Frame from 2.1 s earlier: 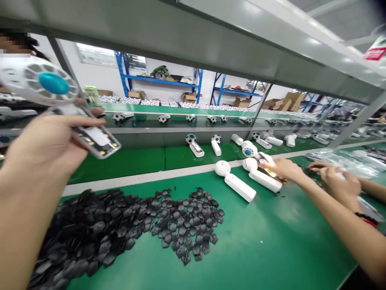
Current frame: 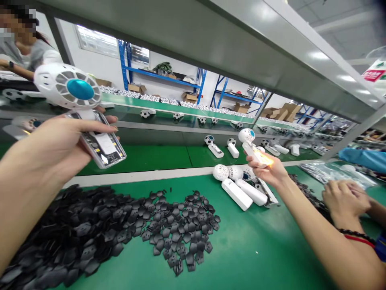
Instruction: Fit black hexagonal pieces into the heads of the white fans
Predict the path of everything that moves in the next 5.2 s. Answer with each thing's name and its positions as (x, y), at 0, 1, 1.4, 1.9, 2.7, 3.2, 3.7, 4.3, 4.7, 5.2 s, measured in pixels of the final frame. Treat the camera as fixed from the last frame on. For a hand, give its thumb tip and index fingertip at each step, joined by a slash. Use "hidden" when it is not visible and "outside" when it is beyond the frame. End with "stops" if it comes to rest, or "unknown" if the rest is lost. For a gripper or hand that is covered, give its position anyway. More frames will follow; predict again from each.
right hand: (254, 153)/(251, 150) (251, 159)/(246, 157) (251, 159)/(246, 158) (254, 161)/(249, 160) (257, 161)/(251, 161) stops

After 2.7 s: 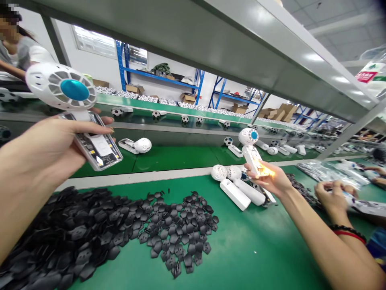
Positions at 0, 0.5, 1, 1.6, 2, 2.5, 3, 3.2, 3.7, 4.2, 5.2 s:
white fan with glowing handle: (253, 152) (253, 152) (253, 153) (252, 153) (252, 154) (253, 154) (253, 154) (255, 153) (257, 154) (259, 153) (264, 153)
right hand: (255, 162)/(249, 161) (254, 162)/(250, 162) (254, 163)/(249, 164) (255, 164)/(247, 164) (255, 164)/(247, 165) (254, 164)/(247, 164) (255, 164)/(248, 163) (256, 165)/(249, 163) (260, 160)/(251, 163) (260, 162)/(253, 165) (266, 160)/(256, 161)

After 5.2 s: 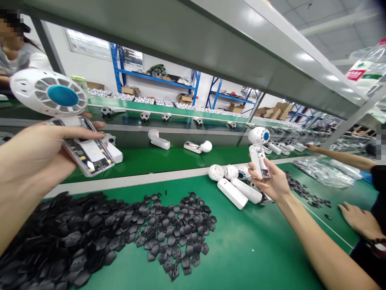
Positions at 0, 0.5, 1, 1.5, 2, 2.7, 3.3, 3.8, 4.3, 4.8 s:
white fan with blue hub: (70, 122) (93, 133) (113, 144) (144, 165) (141, 161) (170, 169) (180, 169) (176, 168) (172, 167) (162, 166)
white fan with glowing handle: (259, 152) (268, 167) (266, 182) stops
black hexagonal piece: hidden hidden hidden hidden (188, 190) (198, 154) (191, 158) hidden hidden hidden
right hand: (261, 159)/(252, 160) (269, 166)/(271, 174) unknown

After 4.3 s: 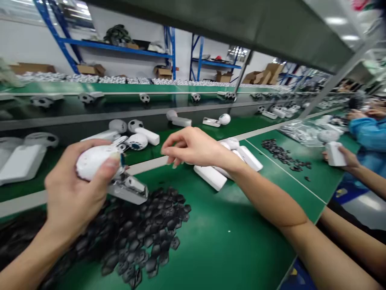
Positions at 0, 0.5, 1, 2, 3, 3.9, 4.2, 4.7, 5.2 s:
white fan with blue hub: (110, 171) (93, 172) (95, 174) (96, 180) (131, 210) (130, 218) (122, 226) (121, 234) (39, 168)
black hexagonal piece: hidden hidden (150, 190) (156, 170) (126, 186) hidden hidden hidden hidden
left hand: (114, 160)/(106, 153) (111, 153)/(94, 147) (117, 158)/(102, 148) (96, 151)/(103, 154) (131, 158)/(131, 175) (135, 166)/(131, 179) (139, 169)/(128, 181) (136, 163)/(130, 184) (74, 136)/(50, 136)
right hand: (162, 154)/(161, 160) (167, 192)/(162, 191) (152, 190)/(154, 192) (160, 169)/(152, 174) (126, 190)/(121, 175) (119, 204)/(135, 194) (113, 208)/(129, 195) (114, 203)/(138, 194) (161, 185)/(160, 189)

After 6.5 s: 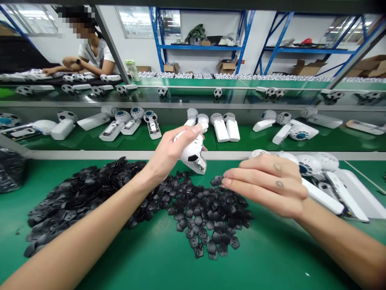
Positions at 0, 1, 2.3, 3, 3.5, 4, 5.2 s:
white fan with blue hub: (193, 151) (202, 178) (187, 150) (187, 157) (184, 156) (187, 156) (183, 155)
white fan with soccer-pattern head: (232, 127) (232, 127) (273, 124) (265, 129) stops
left hand: (204, 127)/(204, 143) (213, 175)/(217, 175) (197, 125)/(199, 147) (193, 133)/(199, 153) (189, 132)/(197, 155) (192, 133)/(199, 154) (188, 131)/(194, 154)
right hand: (228, 180)/(222, 192) (211, 209)/(227, 185) (240, 122)/(245, 119) (234, 120)/(238, 119) (235, 131)/(241, 129) (238, 134)/(243, 127) unknown

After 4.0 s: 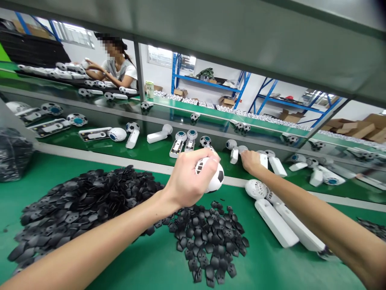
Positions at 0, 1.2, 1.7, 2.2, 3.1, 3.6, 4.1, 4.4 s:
white fan with blue hub: (210, 173) (206, 172) (207, 173) (207, 173) (200, 162) (213, 159) (209, 167) (207, 166)
pair of white fans: hidden hidden (273, 154) (267, 156) (368, 200) (354, 237) (352, 241) (352, 241)
white fan with soccer-pattern head: (276, 164) (276, 164) (301, 169) (316, 172) stops
left hand: (219, 157)/(217, 173) (216, 155)/(212, 173) (216, 156)/(212, 175) (218, 155)/(213, 175) (202, 142)/(206, 154) (216, 134)/(219, 150) (218, 143)/(208, 162) (215, 143)/(205, 162)

